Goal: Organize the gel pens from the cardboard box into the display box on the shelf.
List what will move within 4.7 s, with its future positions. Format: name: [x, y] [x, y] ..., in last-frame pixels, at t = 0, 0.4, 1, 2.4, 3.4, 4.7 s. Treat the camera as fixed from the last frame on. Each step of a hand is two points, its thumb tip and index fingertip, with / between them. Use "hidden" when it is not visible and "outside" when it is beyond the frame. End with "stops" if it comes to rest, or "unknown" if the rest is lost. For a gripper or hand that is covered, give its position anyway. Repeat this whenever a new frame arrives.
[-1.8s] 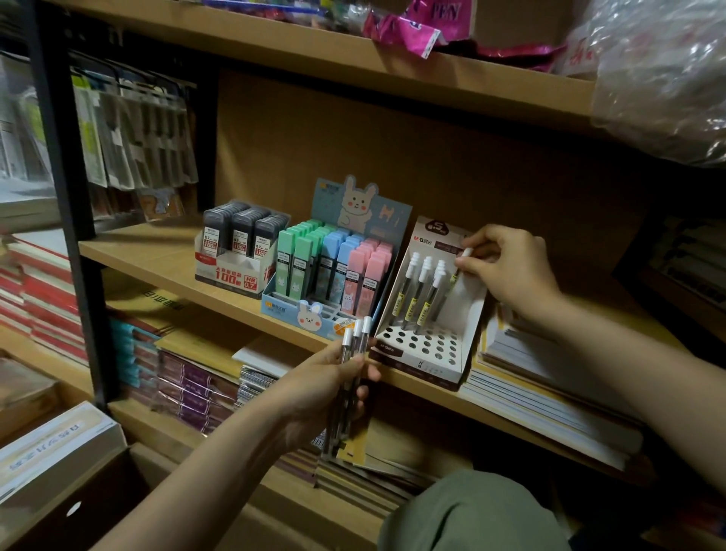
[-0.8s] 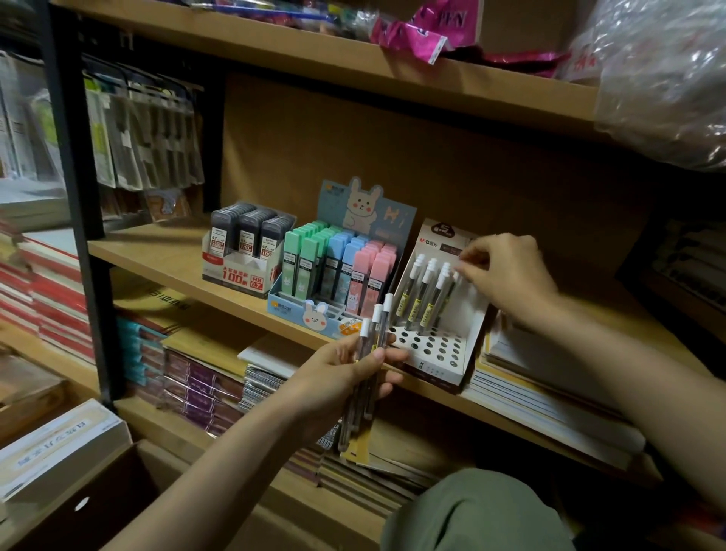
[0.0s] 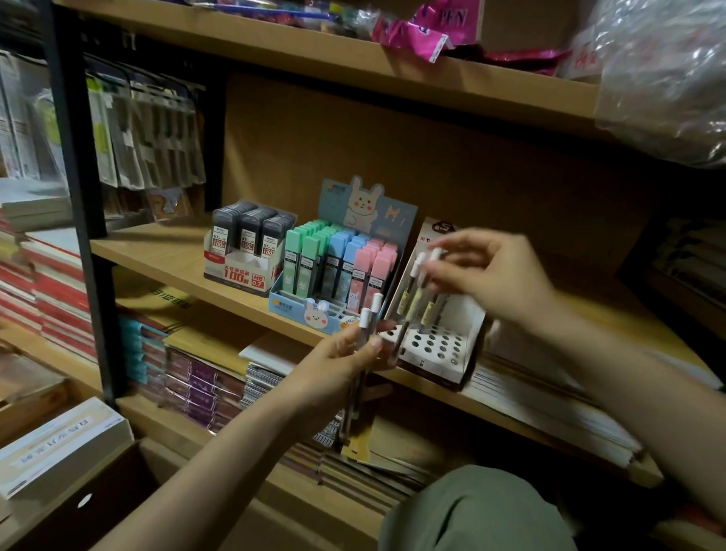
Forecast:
bunch of white-capped gel pens: [360, 366] [352, 365] [351, 362] [359, 365] [355, 346] hidden
white-capped gel pen: [414, 304] [457, 287] [447, 296] hidden hidden hidden
white-capped gel pen: hidden hidden hidden [409, 303] [445, 298] hidden
left hand: [380, 340]/[396, 329] [383, 358]/[385, 343] [378, 362]/[385, 341] [379, 336]/[398, 332] [365, 341]/[375, 340] [414, 388]/[419, 338]
right hand: [430, 272]/[426, 252] [470, 260]/[470, 241] [456, 265]/[458, 253] [424, 277]/[424, 252] [454, 265]/[455, 258] [477, 255]/[485, 232]

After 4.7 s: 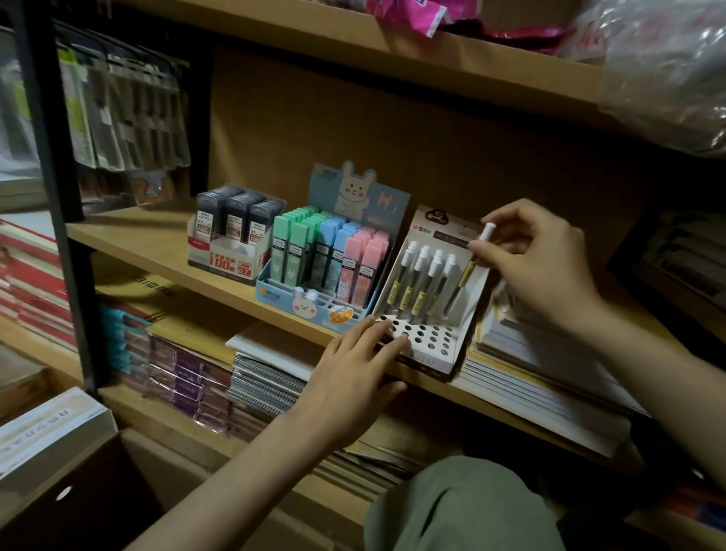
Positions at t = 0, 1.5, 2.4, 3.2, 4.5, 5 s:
bunch of white-capped gel pens: hidden hidden outside outside [290, 374] [354, 347]
left hand: [404, 379]/[409, 329] [374, 398]/[389, 338] outside outside [296, 352]/[314, 363] [366, 309]/[373, 326]
right hand: [470, 244]/[479, 221] [426, 273]/[429, 251] outside outside [287, 356]/[304, 319] [431, 291]/[459, 204]

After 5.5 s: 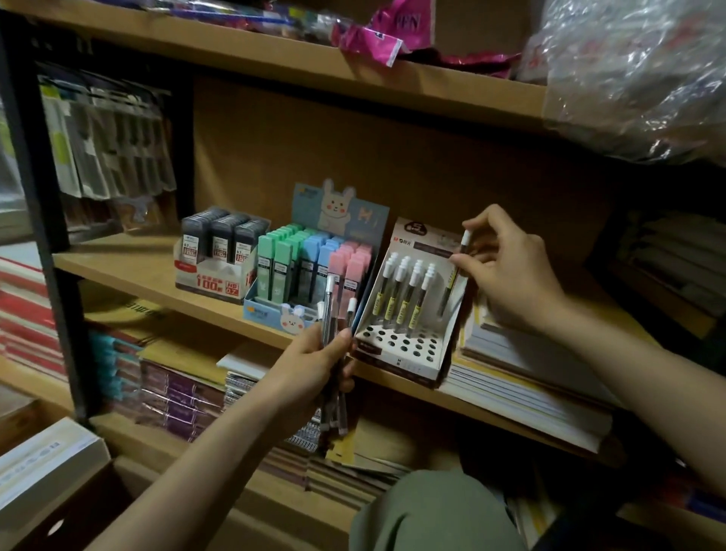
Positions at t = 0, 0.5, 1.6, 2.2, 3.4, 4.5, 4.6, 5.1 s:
bunch of white-capped gel pens: [334, 354] [334, 348] [341, 355] [342, 333] [343, 363] [354, 345] [356, 350] [330, 366]
white-capped gel pen: [453, 276] [438, 291] [435, 293] hidden hidden hidden hidden hidden
white-capped gel pen: hidden hidden hidden [375, 303] [436, 289] hidden hidden hidden
left hand: [351, 329]/[355, 344] [351, 329]/[355, 327] [357, 334]/[362, 330] [362, 303]/[376, 301] [357, 334]/[364, 338] [371, 331]/[375, 331] [376, 333]/[379, 328] [344, 333]/[355, 336]
right hand: [449, 257]/[460, 226] [444, 266]/[449, 251] [441, 277]/[439, 265] [382, 278]/[382, 255] [446, 267]/[442, 249] [402, 262]/[398, 252] [364, 285]/[364, 275] [450, 224]/[446, 207]

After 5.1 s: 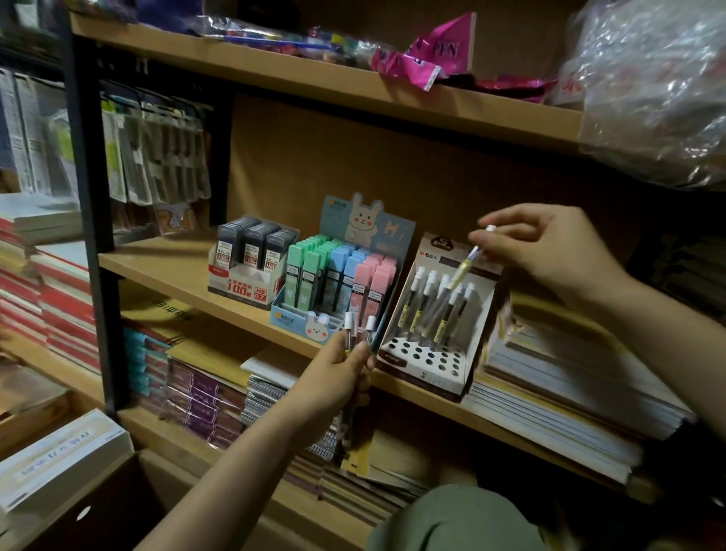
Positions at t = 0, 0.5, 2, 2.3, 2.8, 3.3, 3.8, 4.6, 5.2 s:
bunch of white-capped gel pens: [353, 375] [353, 373] [365, 370] [380, 361] [369, 361] [349, 365] [354, 364] [362, 361] [374, 347]
white-capped gel pen: [457, 278] [473, 308] [455, 320] hidden hidden hidden hidden hidden hidden
white-capped gel pen: hidden hidden hidden hidden [395, 332] [478, 302] [466, 315] [457, 321] [457, 328]
left hand: [368, 343]/[378, 347] [367, 350]/[381, 345] [381, 356]/[394, 345] [392, 344]/[410, 334] [389, 339]/[407, 322] [373, 358]/[379, 345] [371, 354]/[384, 340] [377, 373]/[391, 342] [387, 355]/[404, 335]
right hand: [478, 241]/[475, 224] [482, 277]/[483, 263] [462, 296]/[459, 291] [441, 279]/[437, 269] [398, 299]/[399, 277] [484, 276]/[492, 258] [474, 291]/[483, 277] [461, 297]/[470, 286] [449, 304]/[444, 282]

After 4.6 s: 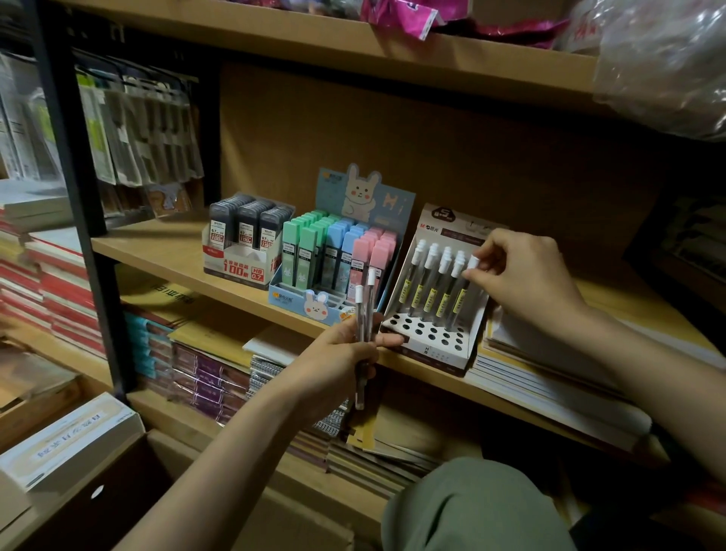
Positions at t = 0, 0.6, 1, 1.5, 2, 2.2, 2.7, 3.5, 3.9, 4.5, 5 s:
bunch of white-capped gel pens: [363, 339] [374, 324] [370, 332] [349, 309] [398, 299] [411, 293] [404, 302] [399, 300] [402, 299] [429, 322] hidden
white-capped gel pen: hidden hidden [396, 299] [473, 263] [509, 271] [501, 264] [482, 281] [480, 286] [482, 291] hidden hidden
left hand: [378, 350]/[392, 318] [387, 332]/[405, 311] [388, 330]/[409, 311] [365, 322]/[378, 321] [404, 318]/[414, 317] [426, 320]/[420, 307] [446, 334]/[415, 320] [444, 334]/[411, 320] [444, 333]/[412, 319] [451, 351]/[458, 320] [464, 330]/[465, 307]
right hand: [464, 270]/[473, 258] [451, 277]/[446, 254] [405, 261]/[397, 242] [495, 232]/[489, 207] [519, 235]/[517, 216] [512, 232]/[511, 214] [487, 257]/[484, 243] [486, 254]/[487, 249] [481, 260]/[485, 259] [466, 275]/[453, 252] [462, 262]/[460, 242]

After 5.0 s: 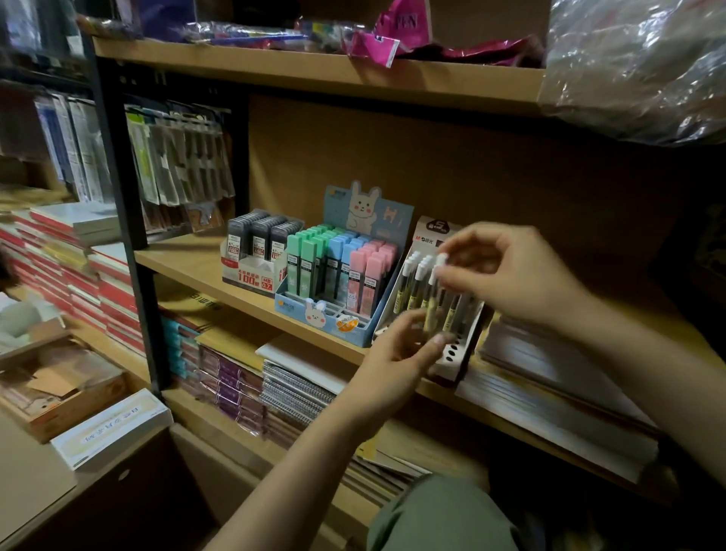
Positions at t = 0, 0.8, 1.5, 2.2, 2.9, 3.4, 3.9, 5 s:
white-capped gel pen: [432, 304] [469, 299] [471, 304] hidden hidden hidden hidden hidden
left hand: [442, 340]/[447, 317] [424, 377]/[431, 336] [424, 374]/[436, 332] [412, 292]/[415, 255] [440, 300]/[447, 250] [260, 231]/[255, 197] [267, 235]/[266, 204] [414, 284]/[422, 237]
right hand: [437, 272]/[435, 253] [478, 270]/[474, 257] [479, 274]/[479, 267] [455, 283]/[451, 236] [442, 292]/[441, 248] [321, 214]/[321, 189] [247, 217]/[267, 210] [427, 276]/[420, 247]

